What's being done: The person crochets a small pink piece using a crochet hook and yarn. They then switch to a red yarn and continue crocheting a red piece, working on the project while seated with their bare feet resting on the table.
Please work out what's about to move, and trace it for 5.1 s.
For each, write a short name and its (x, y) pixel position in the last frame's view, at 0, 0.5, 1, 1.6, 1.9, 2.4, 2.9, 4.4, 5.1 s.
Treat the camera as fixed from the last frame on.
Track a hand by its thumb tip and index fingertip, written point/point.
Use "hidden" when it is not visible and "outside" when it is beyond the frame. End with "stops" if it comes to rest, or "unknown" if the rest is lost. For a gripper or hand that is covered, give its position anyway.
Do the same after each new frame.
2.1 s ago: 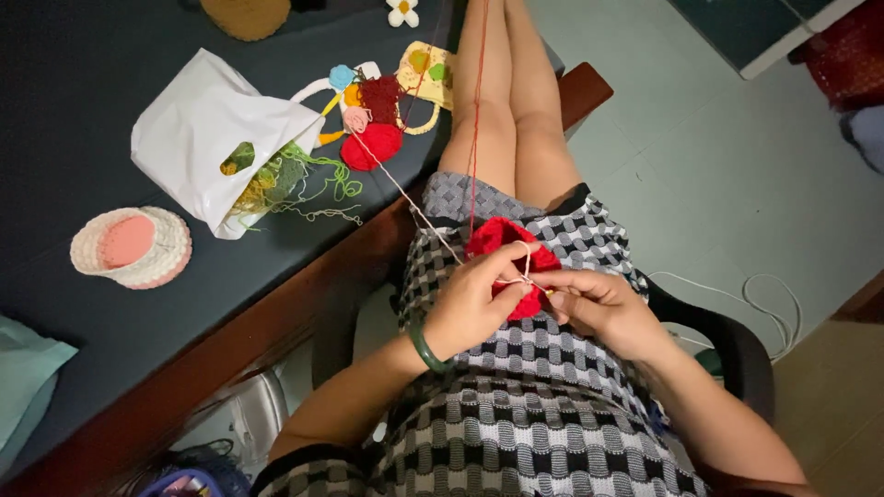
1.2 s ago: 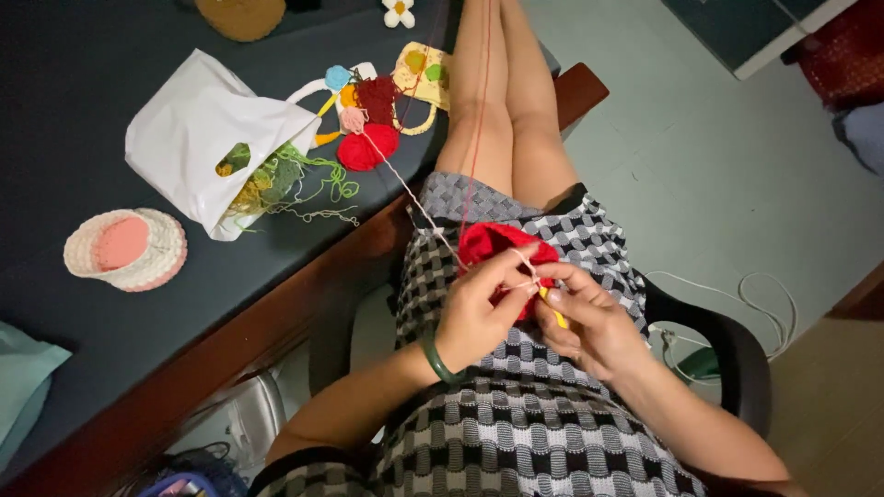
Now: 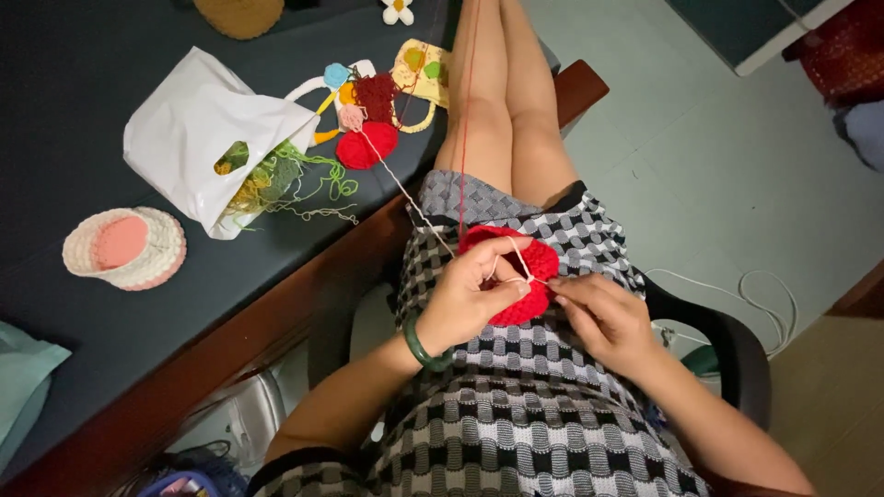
right hand: (558, 297)/(550, 287) (561, 300)/(551, 292) (560, 304)/(539, 283) (564, 300)/(541, 282) (568, 308)/(540, 284) (565, 302)/(540, 275) (545, 304)/(525, 286) (564, 306)/(536, 278) (586, 291)/(549, 279)

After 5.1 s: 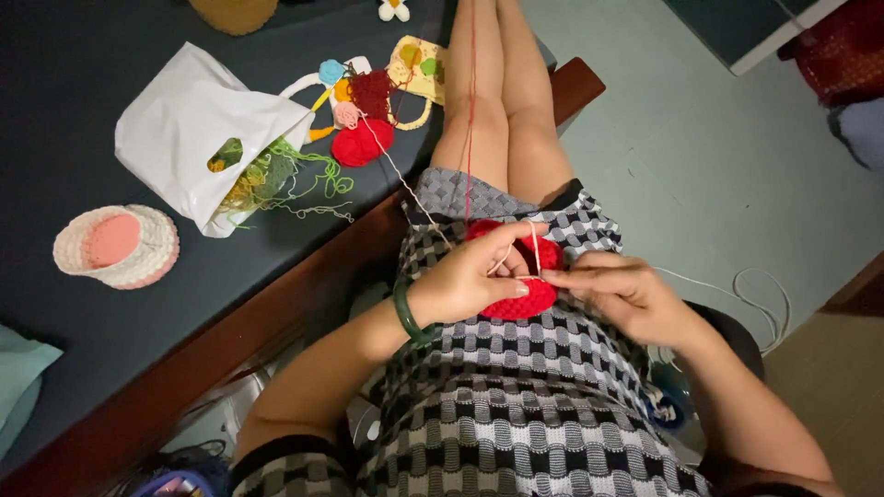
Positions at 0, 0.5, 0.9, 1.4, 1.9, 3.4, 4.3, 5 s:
red crochet piece with pink edging: (518, 272) (524, 271) (525, 267) (513, 263) (517, 271) (529, 254) (530, 278) (532, 284)
yellow-handled crochet hook: (555, 282) (560, 288) (557, 280) (554, 283) (554, 274) (560, 296) (570, 289) (566, 301)
left hand: (527, 290)/(539, 225) (529, 291)/(548, 245) (533, 281)/(549, 240) (530, 274)/(530, 226) (530, 277)/(518, 218) (538, 279)/(539, 225) (536, 294)/(536, 216) (532, 315)/(554, 246)
right hand: (585, 288)/(549, 276) (609, 305)/(554, 290) (601, 309)/(567, 288) (559, 293)/(550, 284) (557, 289)/(547, 269) (563, 290)/(551, 266) (568, 295)/(566, 281) (592, 308)/(576, 307)

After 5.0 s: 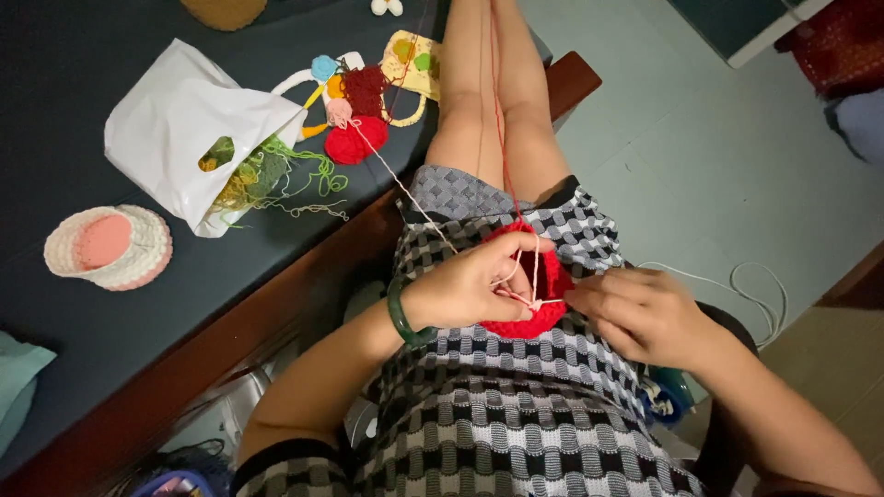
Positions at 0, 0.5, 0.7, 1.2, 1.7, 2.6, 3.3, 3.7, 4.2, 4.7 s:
red crochet piece with pink edging: (528, 283) (528, 284) (528, 282) (526, 270) (524, 274) (529, 305) (516, 236) (518, 254) (521, 282) (523, 281)
yellow-handled crochet hook: (562, 301) (574, 309) (573, 311) (565, 300) (566, 297) (558, 298) (562, 270) (558, 263) (562, 288) (566, 285)
left hand: (528, 315)/(550, 245) (531, 320)/(556, 254) (534, 317)/(556, 251) (540, 301)/(555, 241) (530, 299)/(548, 239) (532, 296)/(553, 241) (548, 273)/(553, 226) (544, 276)/(536, 205) (530, 282)/(550, 238) (541, 278)/(558, 232)
right hand: (588, 307)/(572, 307) (588, 311)/(569, 311) (585, 313)/(554, 301) (578, 307)/(550, 286) (574, 306)/(547, 286) (604, 300)/(556, 298) (578, 287)/(560, 274) (568, 285)/(556, 260) (604, 303)/(555, 284) (573, 292)/(549, 275)

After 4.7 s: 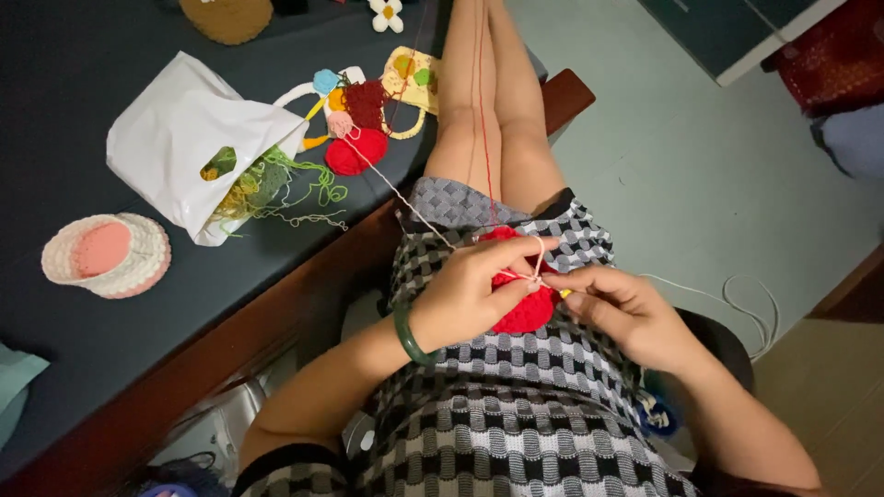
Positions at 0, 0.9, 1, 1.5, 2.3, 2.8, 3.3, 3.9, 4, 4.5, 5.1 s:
red crochet piece with pink edging: (522, 287) (510, 311) (509, 313) (506, 321) (516, 312) (518, 258) (528, 304) (517, 319) (515, 323) (517, 323) (525, 311)
yellow-handled crochet hook: (564, 293) (569, 289) (566, 290) (563, 297) (562, 301) (558, 293) (566, 279) (567, 296) (568, 301) (576, 322) (576, 292)
left hand: (540, 285)/(557, 240) (527, 297)/(542, 237) (526, 298)/(543, 240) (521, 308)/(547, 260) (538, 296)/(553, 256) (546, 274)/(550, 230) (540, 287)/(542, 235) (538, 302)/(558, 260) (537, 307)/(559, 267) (529, 324)/(560, 301) (533, 303)/(559, 255)
right hand: (570, 300)/(547, 282) (575, 298)/(572, 282) (579, 301)/(571, 291) (591, 309)/(577, 304) (575, 308)/(547, 289) (564, 290)/(554, 260) (579, 298)/(570, 284) (599, 308)/(582, 303) (602, 312)/(581, 310) (596, 327)/(571, 315) (587, 301)/(553, 281)

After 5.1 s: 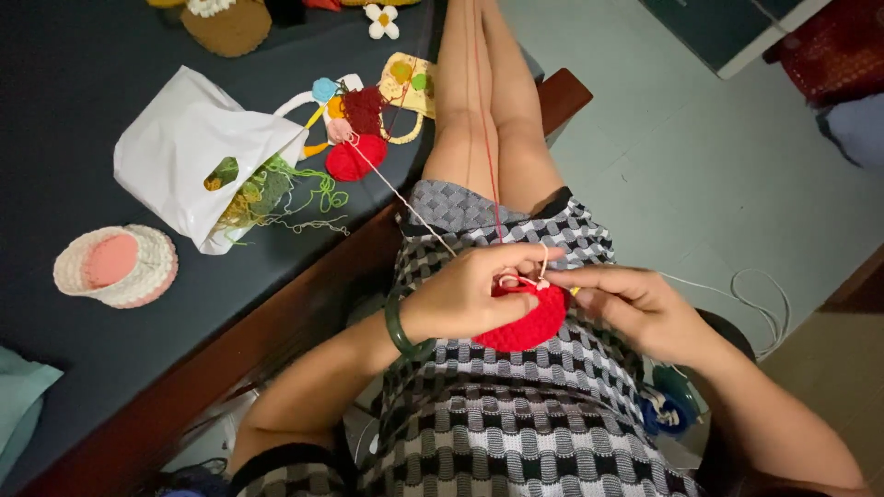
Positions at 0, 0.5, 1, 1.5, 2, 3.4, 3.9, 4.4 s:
red crochet piece with pink edging: (522, 312) (522, 299) (499, 266) (522, 292) (524, 308) (528, 321) (528, 308) (531, 287)
yellow-handled crochet hook: (573, 291) (569, 291) (555, 283) (564, 278) (563, 278) (574, 303) (580, 309) (567, 305)
left hand: (530, 304)/(554, 255) (538, 280)/(558, 251) (532, 263)/(549, 253) (540, 269)/(540, 222) (537, 285)/(543, 239) (547, 305)/(563, 270) (535, 296)/(558, 247) (535, 310)/(550, 262)
right hand: (584, 300)/(550, 282) (579, 293)/(551, 279) (566, 284)/(543, 267) (561, 288)/(566, 258) (579, 298)/(567, 283) (586, 312)/(560, 291) (582, 303)/(562, 261) (586, 317)/(558, 296)

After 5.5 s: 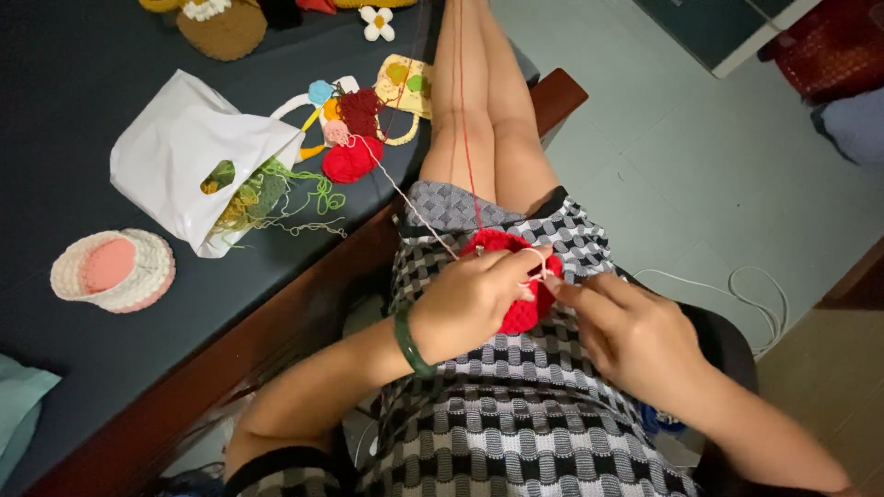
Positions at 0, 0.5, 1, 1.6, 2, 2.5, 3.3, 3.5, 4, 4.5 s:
red crochet piece with pink edging: (517, 279) (511, 260) (522, 246) (514, 283) (513, 283) (517, 264) (517, 273) (518, 296) (516, 311) (516, 308)
yellow-handled crochet hook: (552, 283) (543, 278) (551, 279) (543, 291) (548, 288) (553, 287) (562, 288) (556, 287) (550, 304) (555, 313)
left hand: (518, 285)/(551, 257) (528, 260)/(529, 225) (528, 273)/(524, 212) (513, 292)/(539, 238) (515, 288)/(540, 232) (527, 278)/(539, 235) (531, 294)/(541, 229) (522, 301)/(541, 237) (509, 315)/(554, 269) (511, 321)/(559, 291)
right hand: (591, 318)/(559, 295) (546, 282)/(536, 274) (553, 287)/(551, 271) (589, 305)/(549, 288) (588, 300)/(542, 284) (565, 297)/(539, 278) (559, 295)/(564, 273) (571, 302)/(563, 288) (577, 313)/(556, 308) (584, 316)/(562, 316)

